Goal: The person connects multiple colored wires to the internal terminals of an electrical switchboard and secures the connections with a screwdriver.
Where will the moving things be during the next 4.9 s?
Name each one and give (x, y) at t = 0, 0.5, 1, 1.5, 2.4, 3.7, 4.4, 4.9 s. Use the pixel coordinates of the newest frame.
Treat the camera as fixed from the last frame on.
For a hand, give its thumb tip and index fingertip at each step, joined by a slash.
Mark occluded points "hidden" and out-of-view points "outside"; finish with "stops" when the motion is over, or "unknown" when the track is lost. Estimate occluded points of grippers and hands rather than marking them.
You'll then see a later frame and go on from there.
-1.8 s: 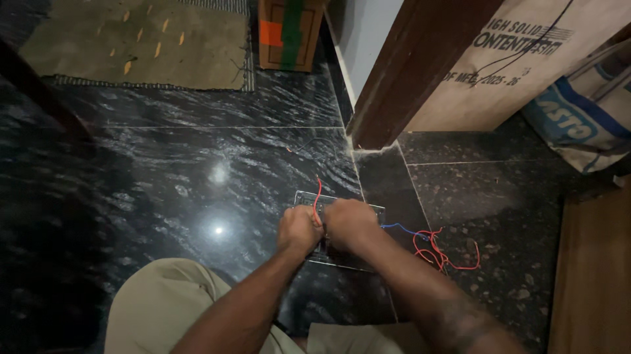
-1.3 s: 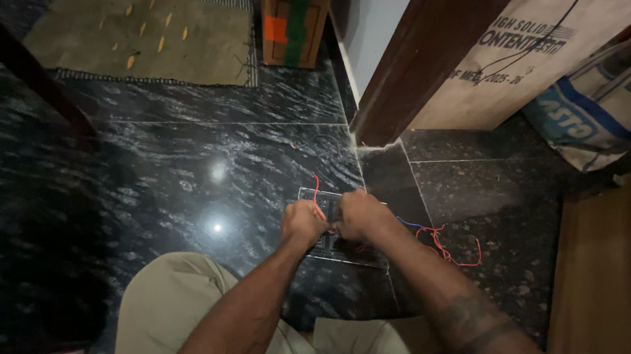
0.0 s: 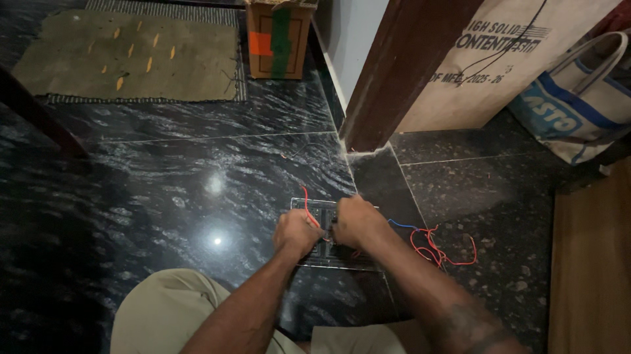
short red wire: (308, 209) (310, 210) (316, 208) (319, 203) (316, 209) (321, 209) (320, 211) (311, 213)
left hand: (319, 231)/(316, 228) (324, 233)/(317, 229) (319, 224)/(322, 224) (328, 225)/(322, 224) (328, 226)/(323, 226) (323, 226)/(325, 225) (331, 228)/(324, 228) (330, 239)/(325, 233)
right hand: (336, 230)/(346, 222) (337, 226)/(346, 216) (327, 220)/(343, 208) (341, 233)/(346, 219) (322, 232)/(343, 211) (334, 228)/(343, 212) (336, 231)/(345, 216) (338, 237)/(347, 217)

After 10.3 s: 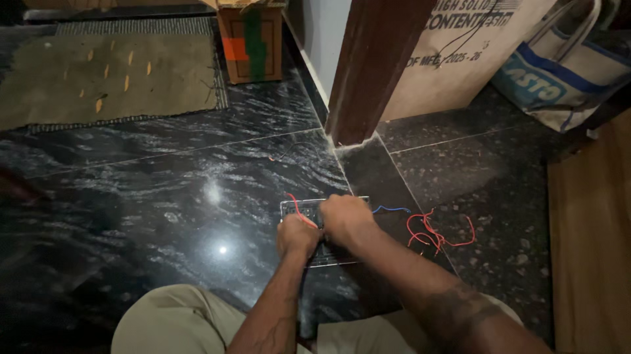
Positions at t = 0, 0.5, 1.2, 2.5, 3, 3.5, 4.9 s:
black electrical switchboard: (325, 232) (329, 233) (328, 232) (332, 230) (326, 228) (327, 225) (320, 216)
short red wire: (300, 214) (302, 214) (301, 215) (305, 215) (305, 210) (308, 208) (300, 200)
left hand: (326, 232)/(314, 230) (316, 228)/(314, 225) (328, 236)/(315, 231) (314, 226)/(303, 223) (312, 226)/(306, 226) (314, 224)/(309, 217) (307, 215)/(297, 209)
right hand: (332, 225)/(333, 220) (327, 227)/(327, 220) (336, 235)/(341, 221) (334, 236)/(338, 221) (343, 234)/(346, 223) (336, 228)/(351, 218) (343, 226)/(340, 217)

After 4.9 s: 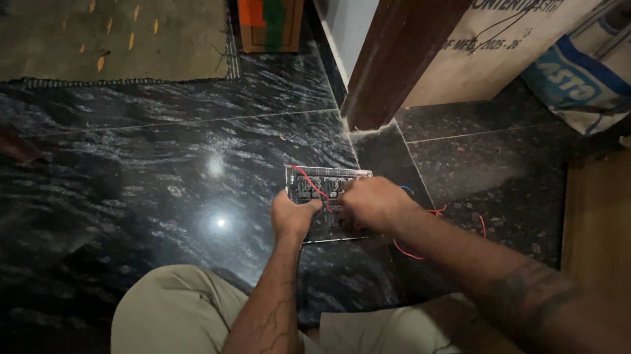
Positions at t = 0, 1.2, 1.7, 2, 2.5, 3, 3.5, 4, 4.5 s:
short red wire: (313, 186) (312, 186) (318, 184) (320, 182) (317, 184) (319, 184) (310, 186) (307, 189) (326, 178)
yellow screwdriver: hidden hidden hidden hidden hidden hidden hidden (320, 184) (348, 201)
left hand: (319, 203)/(308, 195) (319, 203)/(308, 195) (328, 202)/(315, 195) (326, 201)/(312, 193) (325, 202)/(314, 193) (324, 200)/(313, 193) (320, 203)/(312, 192) (319, 201)/(308, 196) (320, 181)/(324, 174)
right hand: (356, 218)/(353, 208) (352, 225)/(360, 216) (356, 212)/(367, 210) (358, 219)/(359, 213) (363, 219)/(364, 216) (361, 223)/(365, 223) (348, 214)/(363, 207) (313, 201)/(321, 194) (329, 201)/(329, 197)

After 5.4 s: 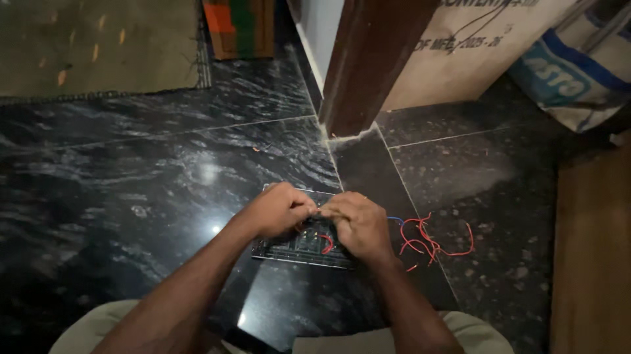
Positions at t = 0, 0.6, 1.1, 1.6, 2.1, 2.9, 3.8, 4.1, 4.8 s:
black electrical switchboard: (309, 228) (309, 228) (309, 228) (309, 228) (309, 228) (309, 228) (303, 221) (303, 211) (303, 190)
short red wire: (310, 211) (313, 206) (310, 206) (314, 206) (312, 208) (320, 208) (311, 197) (314, 187) (325, 174)
yellow screwdriver: (346, 206) (362, 198) (344, 207) (350, 213) (345, 216) (345, 219) (349, 221) (367, 206) (322, 213)
left hand: (309, 211)/(310, 216) (315, 206)/(320, 204) (311, 205)/(314, 204) (310, 207)/(317, 204) (312, 208)/(315, 209) (316, 210)/(317, 206) (293, 203)/(285, 217) (295, 199)/(294, 199) (293, 179)/(291, 174)
right hand: (334, 219)/(323, 212) (348, 193)/(339, 197) (326, 208)/(327, 204) (332, 203)/(323, 204) (325, 204)/(318, 208) (327, 205)/(324, 205) (334, 203)/(331, 203) (357, 192)/(360, 184) (312, 214)/(320, 208)

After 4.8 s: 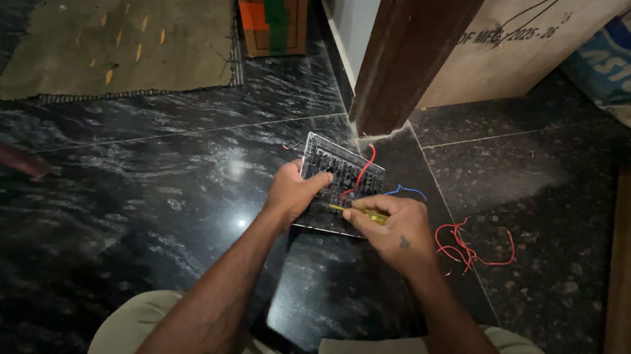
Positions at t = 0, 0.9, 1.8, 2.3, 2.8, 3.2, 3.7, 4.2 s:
short red wire: (362, 172) (374, 176) (383, 179) (383, 178) stops
left hand: (328, 175)/(326, 171) (312, 149)/(339, 164) (320, 150)/(345, 166) (322, 151)/(346, 167) stops
right hand: (348, 213)/(356, 207) (347, 222)/(354, 221) (351, 219)/(358, 202) (349, 225)/(353, 207) (349, 225)/(350, 213) (359, 222)/(367, 223) (358, 220)/(360, 217) (355, 224)/(359, 213)

